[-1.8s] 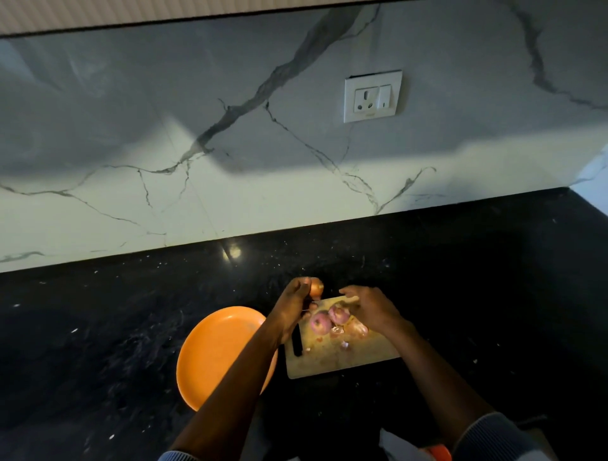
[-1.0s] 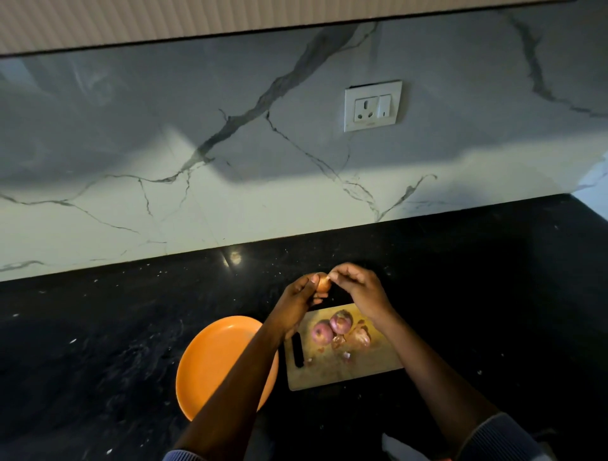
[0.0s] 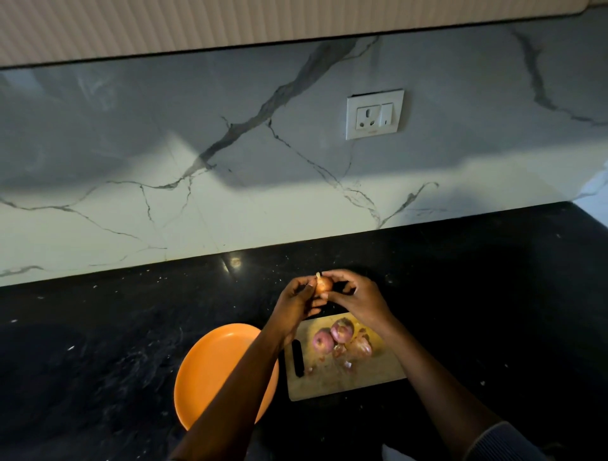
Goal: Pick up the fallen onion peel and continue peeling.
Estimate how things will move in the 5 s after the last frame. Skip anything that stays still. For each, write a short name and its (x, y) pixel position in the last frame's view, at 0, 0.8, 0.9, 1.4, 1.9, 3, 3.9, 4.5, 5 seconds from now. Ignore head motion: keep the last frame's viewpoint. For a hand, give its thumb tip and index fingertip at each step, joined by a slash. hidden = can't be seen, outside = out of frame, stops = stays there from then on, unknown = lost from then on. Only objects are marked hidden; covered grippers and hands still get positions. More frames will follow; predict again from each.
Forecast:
small onion: (323, 284) (320, 281) (322, 278) (321, 275) (323, 274) (328, 271) (324, 273) (328, 279) (327, 281)
left hand: (313, 283)/(320, 282) (308, 281)/(313, 279) (308, 280)/(314, 276) (309, 278)/(314, 275) (312, 281)/(316, 278) (322, 277)/(324, 269) (317, 275)/(322, 271) (315, 283)/(319, 279) (321, 283)/(321, 281)
right hand: (322, 296)/(321, 274) (330, 279)/(330, 279) (334, 273)/(332, 274) (333, 276)/(330, 273) (344, 273)/(339, 272) (332, 264)/(325, 266) (329, 271)/(323, 260) (335, 271)/(324, 265) (334, 272)/(323, 266)

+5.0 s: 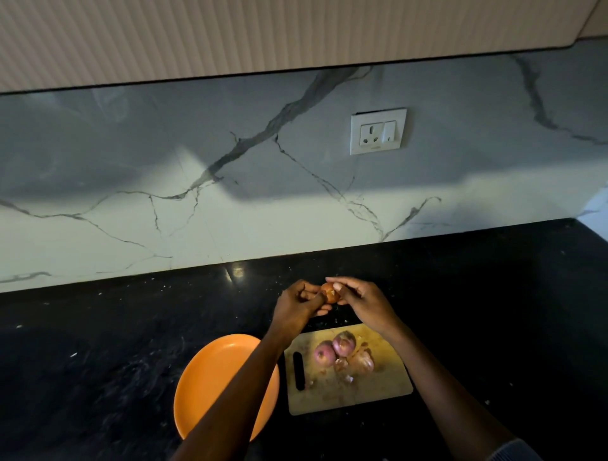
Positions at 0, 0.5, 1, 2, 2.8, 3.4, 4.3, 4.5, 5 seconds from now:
small onion: (330, 293) (328, 292) (328, 286) (328, 290) (330, 291) (327, 288) (327, 288) (327, 289) (323, 283)
left hand: (324, 295)/(323, 293) (323, 292)/(327, 283) (329, 297)/(327, 280) (318, 288)/(332, 286) (325, 289)/(334, 285) (323, 287)/(332, 283) (322, 288)/(324, 285) (322, 289)/(325, 286) (312, 276)/(331, 280)

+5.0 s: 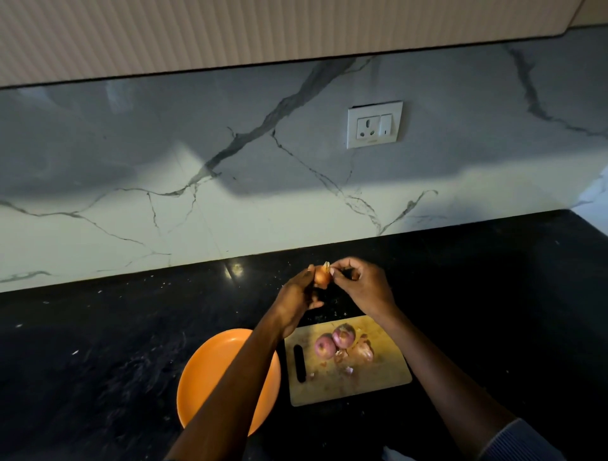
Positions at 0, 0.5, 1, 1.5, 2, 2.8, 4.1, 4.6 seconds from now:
small onion: (322, 276) (322, 283) (320, 275) (306, 276) (319, 280) (314, 276) (329, 272) (326, 280)
left hand: (312, 270)/(331, 272) (312, 275)/(324, 275) (308, 269)/(321, 270) (293, 271)/(309, 272) (310, 277)/(318, 275) (307, 275)/(320, 274) (315, 278)/(317, 271) (314, 285)/(313, 290)
right hand: (331, 273)/(330, 269) (327, 276)/(328, 275) (330, 268)/(328, 271) (339, 304)/(339, 297) (323, 282)/(328, 273) (322, 278)/(328, 269) (329, 288)/(329, 264) (325, 293)/(324, 272)

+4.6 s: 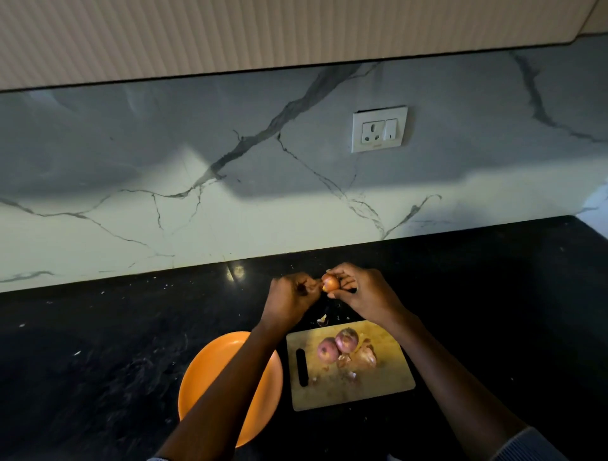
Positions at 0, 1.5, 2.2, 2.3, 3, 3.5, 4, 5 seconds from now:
left hand: (318, 289)/(317, 293) (316, 282)/(319, 283) (322, 285)/(321, 280) (320, 285)/(320, 282) (318, 289)/(320, 286) (316, 291)/(318, 289) (317, 294)/(318, 294) (307, 288)/(304, 287)

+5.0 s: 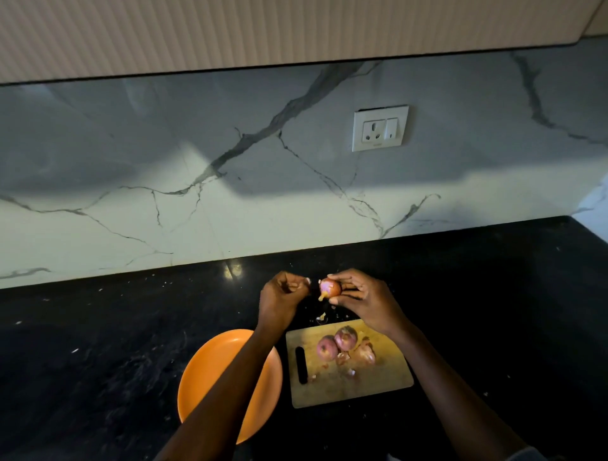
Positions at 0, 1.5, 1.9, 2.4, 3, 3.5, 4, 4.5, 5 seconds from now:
small onion: (330, 288) (330, 294) (328, 283) (321, 283) (319, 285) (324, 284) (328, 284) (313, 283) (321, 284)
left hand: (307, 286)/(305, 285) (299, 287)/(305, 292) (323, 285)/(328, 281) (319, 285)/(317, 279) (315, 285)/(316, 280) (318, 284)/(322, 280) (323, 283)/(328, 279) (308, 285)/(312, 277) (320, 287)/(316, 277)
right hand: (332, 302)/(329, 277) (334, 309)/(329, 285) (330, 298)/(331, 275) (331, 279)/(325, 271) (332, 277)/(326, 276) (331, 274)/(330, 279) (339, 273)/(337, 273) (337, 306)/(330, 303) (330, 277)/(322, 277)

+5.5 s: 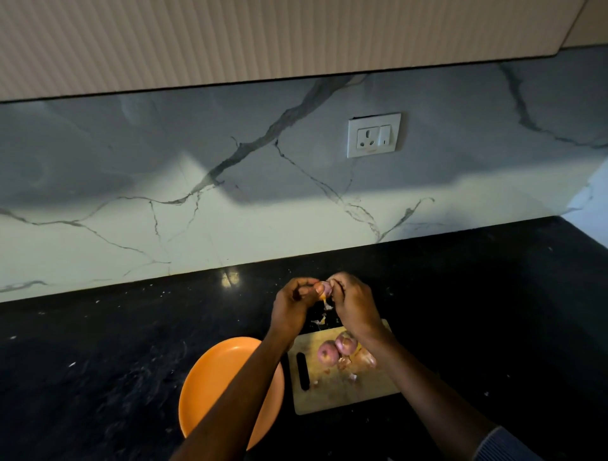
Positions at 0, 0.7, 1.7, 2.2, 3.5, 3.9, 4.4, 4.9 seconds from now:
small onion: (323, 289) (318, 285) (324, 287) (318, 283) (312, 277) (317, 280) (316, 284) (315, 286)
left hand: (321, 289)/(319, 283) (317, 288)/(315, 278) (322, 288)/(317, 283) (316, 286)/(313, 281) (306, 280)/(307, 270) (314, 286)/(313, 276) stops
right hand: (334, 284)/(329, 285) (332, 281)/(328, 282) (329, 283)/(325, 274) (330, 276)/(321, 274) (344, 286)/(337, 283) (318, 275)/(316, 272) (325, 284)/(323, 278) (321, 285)/(324, 281)

